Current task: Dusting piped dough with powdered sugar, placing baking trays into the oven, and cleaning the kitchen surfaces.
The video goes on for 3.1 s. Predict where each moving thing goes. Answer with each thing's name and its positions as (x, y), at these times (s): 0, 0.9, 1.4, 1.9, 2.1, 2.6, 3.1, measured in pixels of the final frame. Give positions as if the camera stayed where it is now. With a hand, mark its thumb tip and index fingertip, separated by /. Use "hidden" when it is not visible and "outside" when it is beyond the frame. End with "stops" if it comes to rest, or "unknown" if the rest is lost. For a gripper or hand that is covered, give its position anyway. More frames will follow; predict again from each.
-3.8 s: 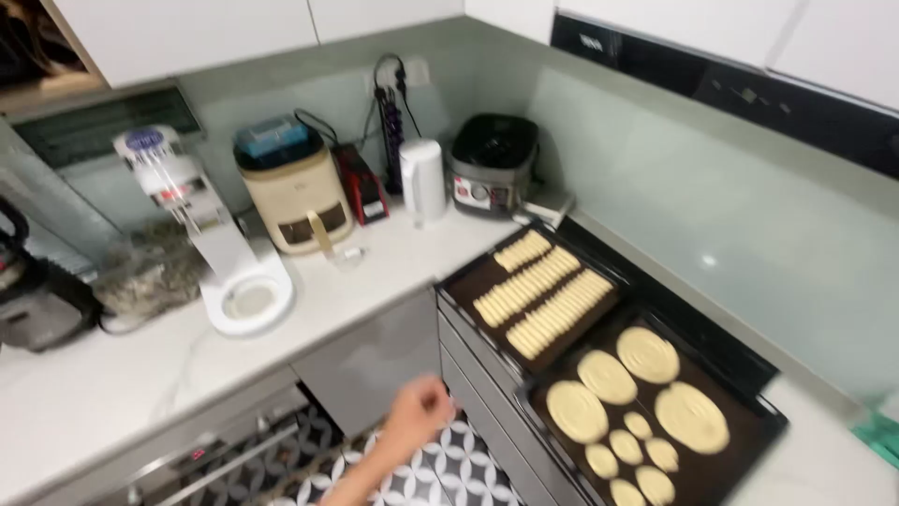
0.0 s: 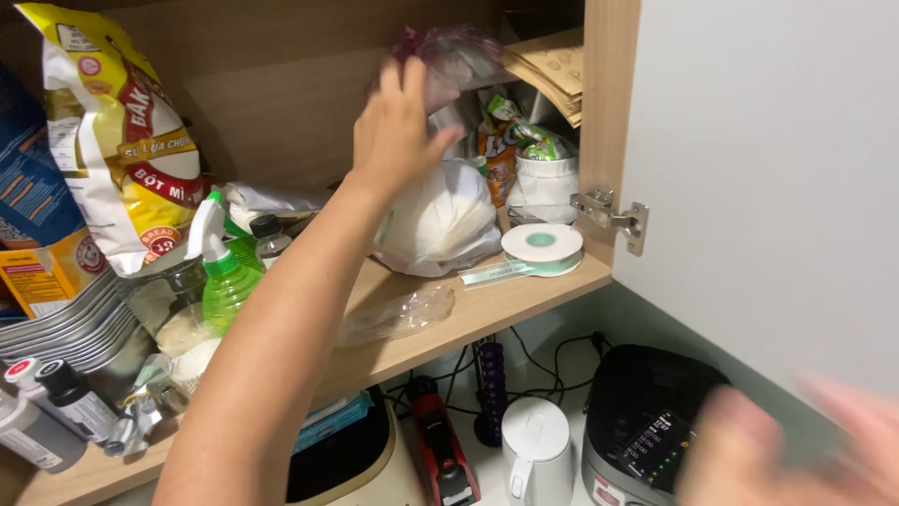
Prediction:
pink plastic bag: (449, 63) (301, 120) (258, 157) stops
metal cake ring: (457, 115) (421, 136) (447, 122) (442, 127) (444, 88) (552, 21) (560, 21)
left hand: (451, 144)/(430, 70) (275, 79)/(270, 61) (445, 163)/(418, 135) (428, 167)/(427, 116) (430, 123)/(429, 74) (520, 32)/outside (532, 33)/(543, 22)
right hand: (676, 352)/(714, 345) (405, 160)/(445, 96) (499, 115)/(493, 120) (481, 123)/(483, 121) (472, 129)/(476, 127) (438, 139)/(446, 127) (436, 138)/(439, 112)

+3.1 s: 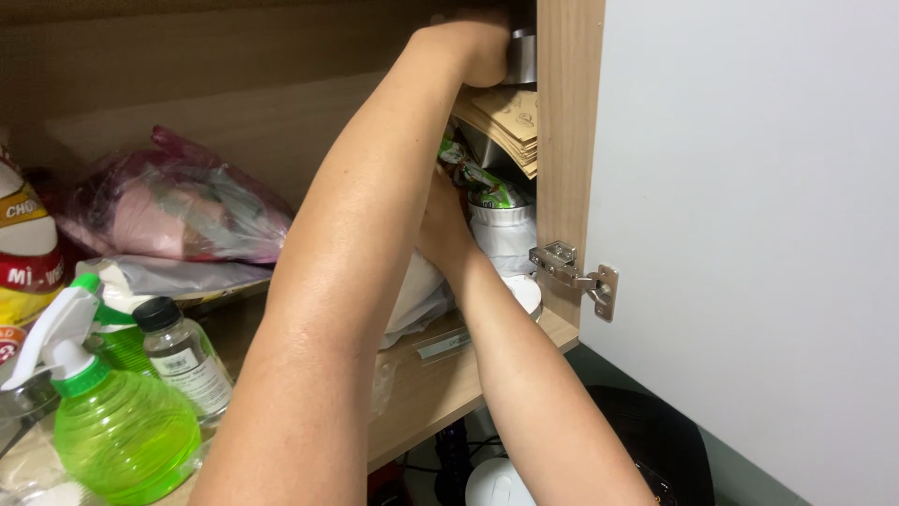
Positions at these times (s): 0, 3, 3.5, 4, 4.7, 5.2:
left hand: (488, 67)/(500, 56) outside outside outside outside outside
right hand: (386, 182)/(388, 152) outside outside outside outside outside

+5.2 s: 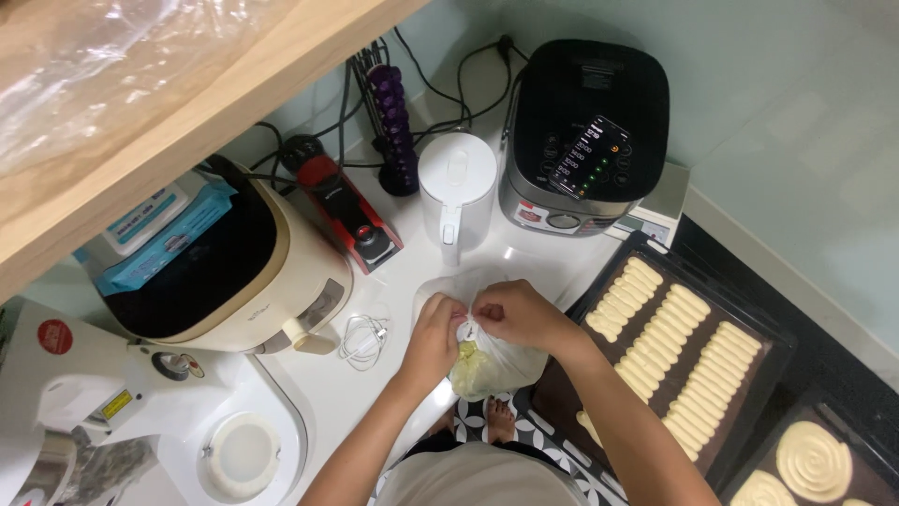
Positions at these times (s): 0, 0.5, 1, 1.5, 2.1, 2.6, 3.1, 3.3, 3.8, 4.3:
small yellowish plastic bag: (475, 368) (485, 373) (492, 379) (487, 378) (482, 378) (484, 366) (497, 333) (493, 346) (512, 386) (495, 349)
powdered sugar packet: hidden hidden hidden hidden hidden hidden (467, 333) (474, 334) (493, 336) (480, 312)
left hand: (456, 321)/(461, 312) (473, 333)/(473, 323) (481, 336)/(474, 329) (481, 337)/(476, 329) (476, 338)/(475, 330) (472, 329)/(472, 314) (414, 337)/(420, 319) (460, 356)/(476, 333) (465, 369)/(480, 312) (443, 299)/(446, 290)
right hand: (478, 321)/(477, 315) (483, 330)/(483, 322) (478, 321)/(485, 322) (479, 324)/(485, 323) (471, 322)/(482, 318) (487, 319)/(490, 314) (536, 324)/(536, 316) (530, 354)/(521, 344) (539, 377)/(523, 359) (523, 349)/(516, 325)

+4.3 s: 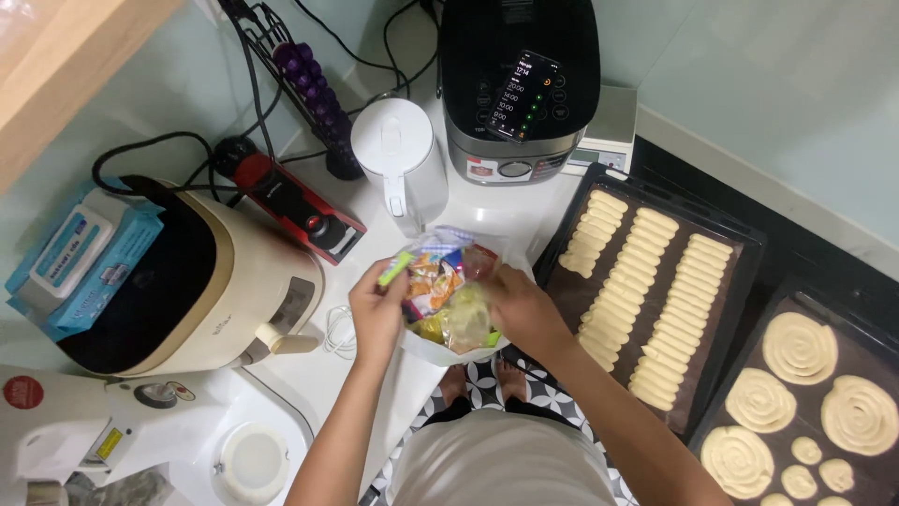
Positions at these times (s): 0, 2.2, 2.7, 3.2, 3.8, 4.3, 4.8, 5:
powdered sugar packet: (438, 278) hidden hidden hidden (453, 302) (453, 302) (443, 283) (445, 287)
green bag clip: (395, 268) hidden hidden hidden (422, 278) (422, 278) (416, 267) (423, 264)
small metal sieve: hidden hidden hidden hidden outside outside (418, 289) (408, 252)
left hand: (403, 274)/(404, 264) outside unknown
right hand: (494, 305)/(482, 284) outside outside outside outside outside (440, 262)/(434, 248) (438, 254)/(432, 249)

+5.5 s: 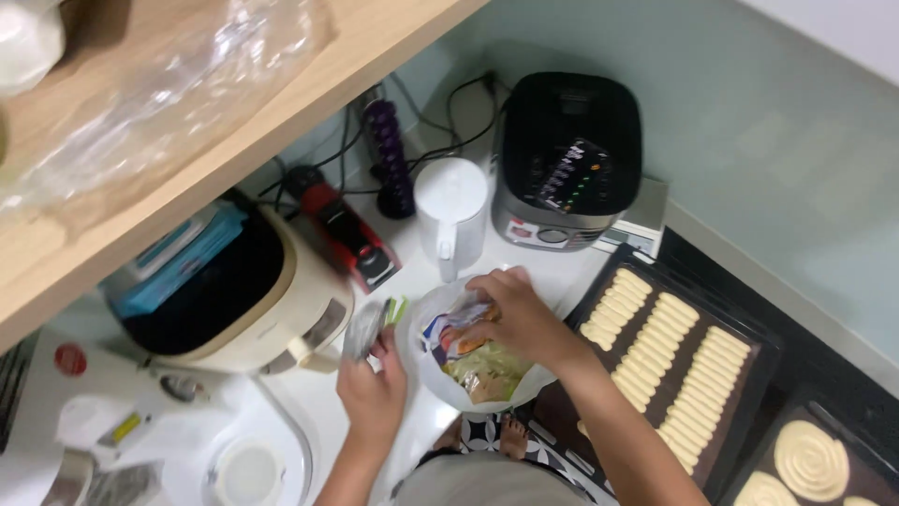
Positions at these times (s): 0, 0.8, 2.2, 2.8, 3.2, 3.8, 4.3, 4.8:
powdered sugar packet: (461, 335) (523, 367) outside outside outside outside outside outside
small metal sieve: (365, 330) (407, 328) outside outside stops
left hand: (388, 340)/(385, 340) (521, 396)/(476, 369) outside outside outside outside outside outside
right hand: (471, 333)/(470, 290) (603, 410)/(605, 383) outside outside outside outside outside outside

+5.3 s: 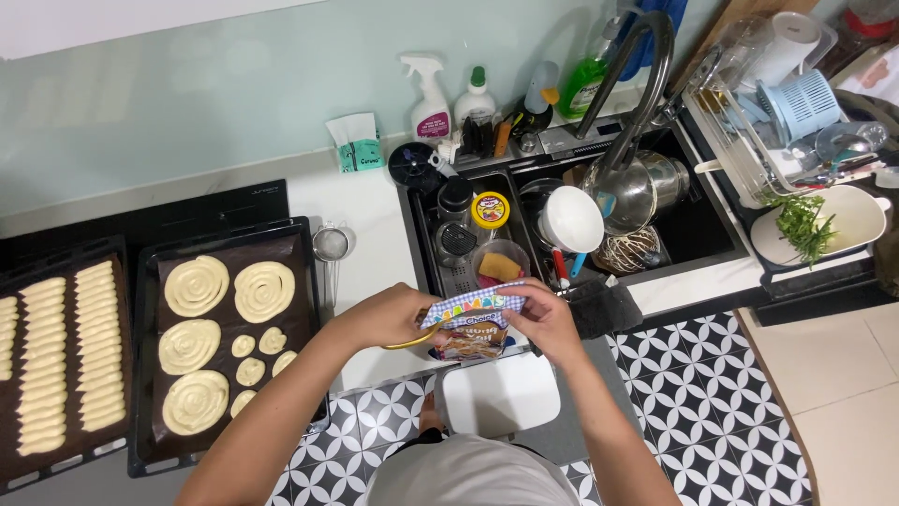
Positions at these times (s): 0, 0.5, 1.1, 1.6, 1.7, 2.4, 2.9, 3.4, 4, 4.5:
powdered sugar packet: (471, 330) (471, 335) (475, 335) (483, 322) (486, 321) (495, 316) (496, 314) (439, 331) (448, 321) (425, 313)
small metal sieve: (330, 243) (330, 243) (330, 243) (330, 243) (330, 243) (330, 243) (330, 243) (330, 243) (363, 250) (385, 268)
yellow-handled scissors: (419, 335) (441, 336) (473, 324) (498, 292) (502, 287) (522, 265) (498, 257) (359, 285) (341, 293) (341, 293)
checkered packet top strip: hidden hidden (482, 300) (524, 378) (519, 378) (520, 369) hidden hidden hidden hidden
white trash bin lid: (500, 395) (500, 395) (500, 395) (494, 398) (493, 398) (501, 431) (503, 400) (482, 387) stops
left hand: (440, 345)/(433, 323) (469, 347)/(452, 323) (466, 337)/(459, 319) (453, 332)/(465, 305) (453, 334)/(464, 308) (459, 338)/(470, 304) (470, 332)/(459, 303) (387, 318)/(351, 310) (363, 271)/(360, 276) (394, 320)/(374, 315)
right hand: (504, 313)/(502, 293) (504, 319)/(500, 297) (520, 315)/(519, 289) (541, 371)/(544, 364) (537, 368)/(542, 357) (529, 374)/(535, 378) (522, 352)/(530, 337) (460, 325)/(458, 317) (466, 318)/(468, 326) (464, 306)/(470, 312)

